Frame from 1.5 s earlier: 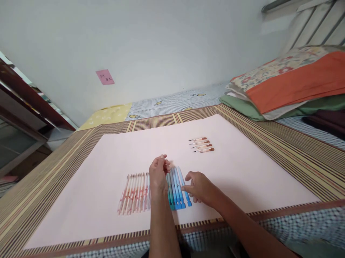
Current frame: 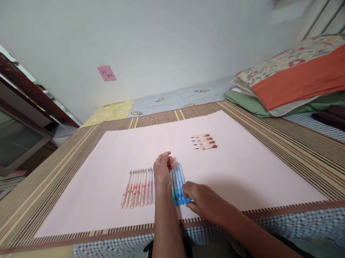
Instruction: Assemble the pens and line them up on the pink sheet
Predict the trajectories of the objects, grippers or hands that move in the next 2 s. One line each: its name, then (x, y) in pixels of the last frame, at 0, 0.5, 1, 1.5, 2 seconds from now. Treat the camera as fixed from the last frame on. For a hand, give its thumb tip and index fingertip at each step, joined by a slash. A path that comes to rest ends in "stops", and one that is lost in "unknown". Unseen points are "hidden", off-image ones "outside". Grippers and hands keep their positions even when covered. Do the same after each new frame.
left hand: (168, 151)/(170, 153) (169, 151)/(170, 153) (169, 151)/(170, 153) (156, 153)/(158, 153) (137, 165)/(140, 163)
right hand: (191, 203)/(189, 201) (194, 205)/(189, 202) (194, 195)/(189, 199) (201, 171)/(201, 175) (199, 169)/(200, 171)

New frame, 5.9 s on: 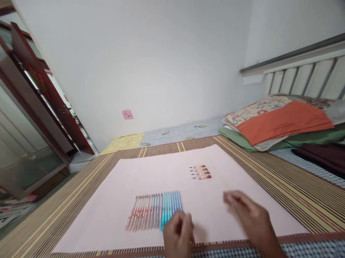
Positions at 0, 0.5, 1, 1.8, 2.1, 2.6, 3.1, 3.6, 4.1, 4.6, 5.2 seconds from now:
cream pen front barrel: (202, 178) (202, 178) (202, 178) (207, 185) (204, 182) (187, 178) (180, 175) (178, 178) (180, 178) stops
white pen refill with black tip: (201, 176) (201, 176) (201, 176) (201, 176) (201, 176) (202, 180) (203, 183) (201, 184) (199, 182) (197, 167) (192, 172)
left hand: (180, 197)/(183, 217) (166, 178)/(167, 185) (151, 180)/(150, 187) (155, 180)/(154, 186) (158, 178)/(158, 185) (185, 177)/(184, 180) (180, 180)/(180, 177) (176, 181)/(176, 180) (178, 181)/(178, 181) (179, 180)/(179, 180) (181, 179)/(181, 179)
right hand: (229, 186)/(227, 186) (208, 176)/(203, 174) (210, 180)/(202, 177) (213, 178)/(208, 177) (214, 181)/(209, 183) (192, 178)/(189, 178) (211, 177)/(208, 178) (210, 184)/(207, 185) (207, 184)/(205, 185) (204, 165)/(205, 168) (199, 167)/(199, 171)

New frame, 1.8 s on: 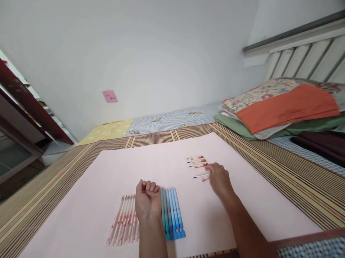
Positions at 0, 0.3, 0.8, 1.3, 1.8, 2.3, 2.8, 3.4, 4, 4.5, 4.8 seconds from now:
cream pen front barrel: (206, 179) (202, 176) (186, 175) (176, 171) (174, 174) (176, 175) (178, 174) (180, 175) stops
white pen refill with black tip: (203, 175) (203, 175) (202, 177) (202, 178) (199, 179) (197, 176) (199, 162) (193, 169) stops
left hand: (145, 179)/(144, 187) (149, 176)/(148, 185) (182, 173)/(181, 176) (176, 176)/(175, 173) (171, 177)/(171, 177) (173, 177)/(174, 177) (174, 176)/(175, 177) (177, 175)/(177, 175) (183, 174)/(181, 171) (182, 172)/(181, 175) (182, 172)/(182, 175)
right hand: (212, 171)/(205, 170) (212, 174)/(207, 176) (191, 175)/(188, 174) (211, 171)/(206, 171) (208, 177)/(205, 179) (205, 178)/(203, 178) (207, 159)/(207, 162) (201, 162)/(200, 167) (199, 162)/(194, 166) (201, 161)/(197, 163) (197, 163)/(193, 167)

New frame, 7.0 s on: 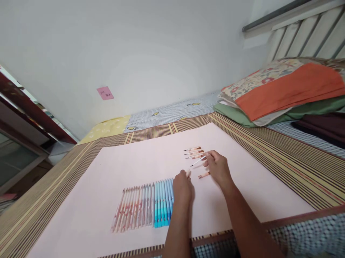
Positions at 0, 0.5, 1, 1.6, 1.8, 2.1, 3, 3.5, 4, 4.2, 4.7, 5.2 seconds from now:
cream pen front barrel: (188, 174) (174, 170) (174, 168) (166, 168) (162, 169) (159, 167) (159, 168) (160, 169) (162, 172) (160, 171) (157, 169) (157, 169)
white pen refill with black tip: (199, 161) (197, 156) (194, 158) (185, 162) (182, 165) (179, 163) (178, 163) (177, 166) (177, 161) (175, 166) (175, 169) (175, 170)
left hand: (187, 179)/(189, 179) (183, 166)/(183, 172) (183, 166)/(182, 171) (176, 164)/(175, 167) (172, 163)/(171, 166) (163, 161)/(166, 162) (164, 162)/(165, 161) (168, 162)/(167, 164) (155, 164)/(160, 163) (152, 166)/(154, 163) (149, 168)/(151, 166) (150, 167)/(152, 166)
right hand: (206, 153)/(203, 158) (207, 147)/(203, 152) (203, 149)/(199, 154) (194, 158)/(193, 164) (191, 165)/(192, 173) (189, 165)/(190, 171) (187, 166)/(187, 171) (184, 169)/(185, 173) (184, 167)/(185, 172) (185, 169)/(185, 175) (185, 173)/(186, 177) (184, 173)/(187, 177)

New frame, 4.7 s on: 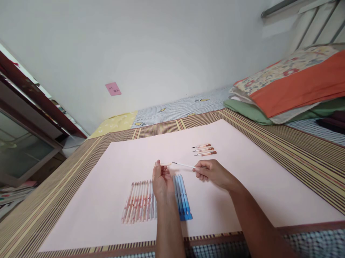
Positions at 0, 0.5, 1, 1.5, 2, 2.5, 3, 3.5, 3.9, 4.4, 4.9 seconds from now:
cream pen front barrel: (165, 164) (165, 164) (165, 165) (165, 164) (171, 164) (200, 168) (202, 173) (197, 164) (192, 161) (197, 163) (197, 165)
white pen refill with black tip: (184, 166) (184, 166) (184, 166) (184, 166) (184, 166) (205, 161) (205, 163) (199, 156) (197, 155) (201, 159) (201, 160)
patterned pen rear barrel with brown top: (214, 173) (214, 173) (214, 173) (214, 173) (214, 173) (214, 173) (214, 173) (215, 173) (215, 160) (218, 149) (217, 150)
left hand: (157, 163)/(159, 161) (158, 162)/(160, 161) (158, 162)/(159, 162) (158, 161)/(159, 161) (172, 159)/(170, 161) (201, 167)/(200, 169) (205, 169)/(205, 169) (199, 167)/(197, 167) (191, 162)/(192, 163) (194, 163)/(195, 168) (194, 162)/(198, 169)
right hand: (194, 169)/(195, 174) (194, 169)/(196, 174) (194, 169)/(196, 174) (195, 170)/(197, 174) (195, 167)/(197, 173) (205, 153)/(202, 157) (207, 150)/(199, 152) (221, 173)/(216, 171) (215, 161)/(216, 162) (219, 147)/(218, 148) (215, 151)/(213, 151)

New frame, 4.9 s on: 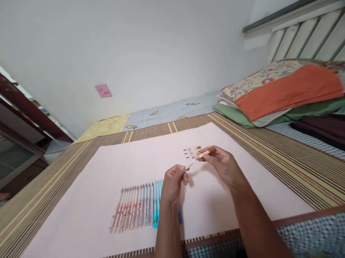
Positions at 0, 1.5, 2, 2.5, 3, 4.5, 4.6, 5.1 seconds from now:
cream pen front barrel: (187, 168) (191, 169) (184, 165) (184, 166) (179, 164) (176, 165) (177, 166) (171, 164)
patterned pen rear barrel with brown top: (205, 153) (202, 149) (203, 150) (201, 151) (200, 152) (197, 155) (196, 156) (193, 157)
left hand: (184, 165)/(189, 172) (189, 163)/(196, 173) (188, 163)/(186, 166) (191, 164)/(188, 167) (182, 162)/(182, 166) (182, 163)/(180, 164) (183, 165)/(181, 164) (172, 161)/(173, 166)
right hand: (203, 154)/(202, 154) (194, 155)/(198, 161) (193, 154)/(194, 158) (194, 154)/(196, 159) (188, 156)/(188, 157) (188, 155)/(191, 165) (188, 155)/(192, 165) (182, 159)/(182, 158)

